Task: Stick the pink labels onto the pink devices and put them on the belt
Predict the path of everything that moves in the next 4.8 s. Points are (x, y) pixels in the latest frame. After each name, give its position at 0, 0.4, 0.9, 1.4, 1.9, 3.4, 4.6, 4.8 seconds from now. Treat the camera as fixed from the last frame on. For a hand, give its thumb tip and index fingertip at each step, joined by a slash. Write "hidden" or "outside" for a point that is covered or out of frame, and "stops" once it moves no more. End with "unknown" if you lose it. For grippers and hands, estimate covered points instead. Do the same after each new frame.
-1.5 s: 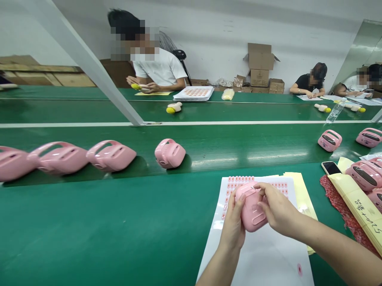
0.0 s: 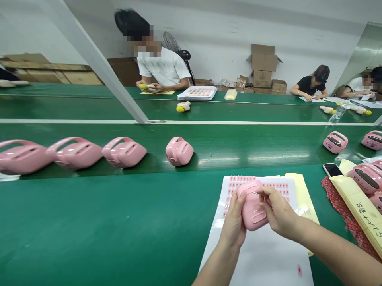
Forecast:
pink device with handle: (253, 206) (253, 206) (252, 206) (251, 205) (255, 207) (231, 196) stops
left hand: (246, 189)/(247, 188) (246, 189)/(247, 187) (245, 189)/(247, 186) (244, 189)/(246, 183) (248, 193)/(247, 184) (221, 191)/(218, 189) (214, 201)/(222, 186) (214, 200)/(225, 186)
right hand: (265, 203)/(256, 195) (264, 203)/(255, 195) (264, 204)/(254, 196) (261, 205)/(252, 192) (255, 192)/(258, 174) (254, 180)/(245, 170) (257, 193)/(262, 178) (257, 195)/(263, 176)

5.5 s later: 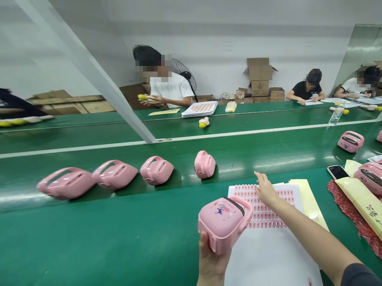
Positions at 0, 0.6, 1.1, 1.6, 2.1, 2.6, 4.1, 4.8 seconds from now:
pink device with handle: (223, 222) (246, 224) (252, 227) (252, 230) (262, 237) (264, 236) (264, 246) (263, 242)
left hand: (199, 231)/(210, 208) (251, 252)/(237, 208) (257, 252)/(244, 211) (255, 254)/(246, 215) (265, 274)/(252, 226) (270, 256)/(261, 218) (260, 278)/(263, 220) (263, 268)/(258, 220)
right hand: (258, 187)/(253, 172) (246, 211)/(245, 185) (253, 216)/(248, 191) (259, 218)/(245, 203) (257, 199)/(249, 186) (276, 222)/(265, 202) (272, 237)/(253, 217) (268, 225)/(255, 206)

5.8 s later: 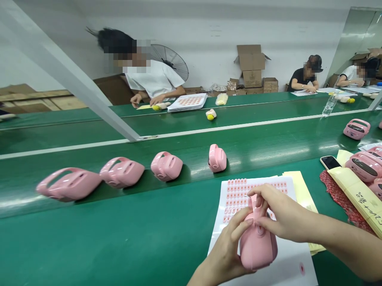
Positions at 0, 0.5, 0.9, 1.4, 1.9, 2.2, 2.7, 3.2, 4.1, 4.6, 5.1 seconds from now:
pink device with handle: (258, 237) (255, 238) (262, 235) (261, 234) (267, 139) (277, 139) stops
pink device with handle: (217, 158) (217, 158) (217, 158) (217, 158) (217, 158) (217, 158) (217, 169) (249, 205) (253, 204) (264, 206) (260, 210)
left hand: (260, 265)/(250, 222) (259, 268)/(247, 226) (266, 267)/(258, 216) (267, 264)/(258, 233) (263, 228)/(262, 205) (266, 230)/(266, 205) (237, 206)/(236, 193) (228, 206)/(238, 200) (238, 196)/(241, 187) (255, 195)/(250, 182) (254, 196)/(248, 181)
right hand: (258, 219)/(245, 200) (258, 201)/(251, 177) (254, 203)/(251, 180) (257, 200)/(255, 177) (273, 136)/(274, 125) (246, 141)/(255, 126) (245, 160)/(253, 146) (299, 190)/(297, 190) (299, 188)/(301, 195) (268, 197)/(270, 199) (266, 196)/(269, 199)

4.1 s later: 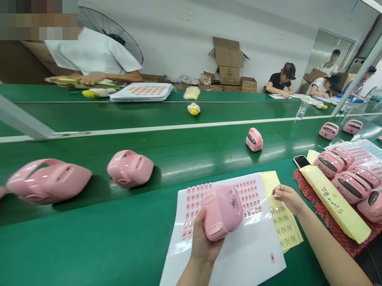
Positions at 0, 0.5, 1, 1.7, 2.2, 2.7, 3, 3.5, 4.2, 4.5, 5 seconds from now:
pink device with handle: (221, 212) (237, 208) (234, 211) (232, 212) (224, 216) (203, 236) (180, 236) (187, 227) (186, 224) (186, 228) (177, 228)
left hand: (207, 205)/(212, 193) (227, 201)/(223, 187) (226, 203)/(220, 187) (224, 203)/(219, 189) (209, 207)/(216, 199) (177, 243)/(191, 222) (152, 252)/(170, 224) (172, 233)/(190, 201) (167, 236)/(193, 205) (168, 237)/(192, 207) (165, 237)/(167, 218)
right hand: (274, 189)/(276, 196) (242, 202)/(244, 204) (240, 201)/(242, 203) (241, 199)/(241, 204) (252, 180)/(250, 171) (216, 186)/(204, 177) (216, 184)/(216, 169) (214, 205)/(225, 186) (216, 210)/(217, 186) (211, 202)/(214, 179) (212, 185)/(203, 170)

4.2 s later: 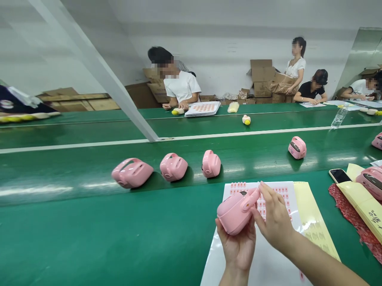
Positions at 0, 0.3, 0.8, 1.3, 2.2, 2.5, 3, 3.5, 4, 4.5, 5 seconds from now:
pink device with handle: (237, 211) (236, 215) (226, 215) (242, 214) (254, 225) (254, 227) (257, 230) (243, 220) (256, 198) (274, 154) (282, 151)
pink device with handle: (211, 164) (211, 164) (211, 164) (211, 164) (211, 164) (211, 164) (211, 164) (211, 164) (211, 164) (211, 164) (193, 168)
left hand: (220, 219)/(237, 199) (220, 220)/(236, 201) (216, 221)/(216, 206) (249, 227)/(227, 201) (254, 241)/(245, 209) (257, 244)/(247, 211) (263, 255)/(247, 213) (218, 222)/(239, 205) (234, 211)/(239, 198) (261, 218)/(266, 221) (258, 218)/(264, 222)
right hand: (255, 207)/(257, 185) (250, 199)/(253, 179) (247, 185)/(241, 171) (253, 184)/(253, 167) (262, 214)/(252, 192) (266, 222)/(258, 199) (261, 190)/(258, 177) (255, 225)/(260, 182) (263, 174)/(267, 163) (273, 148)/(278, 137) (227, 157)/(237, 147)

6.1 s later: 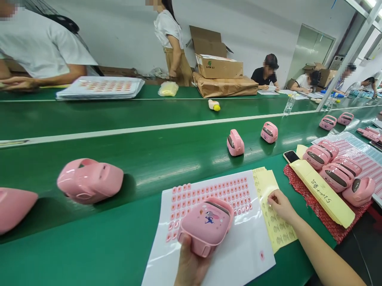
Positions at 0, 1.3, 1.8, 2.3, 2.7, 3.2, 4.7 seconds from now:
pink device with handle: (206, 225) (206, 229) (208, 233) (223, 221) (227, 222) (226, 222) (205, 247)
left hand: (188, 236)/(190, 212) (180, 234)/(187, 211) (182, 233)/(194, 213) (208, 216)/(207, 201) (217, 214)/(213, 196) (216, 213)/(211, 196) (179, 245)/(195, 226)
right hand: (269, 200)/(270, 203) (271, 186)/(273, 189) (268, 194)/(269, 198) (258, 195)/(261, 200) (234, 209)/(238, 213) (234, 208)/(236, 212) (215, 182)/(208, 175)

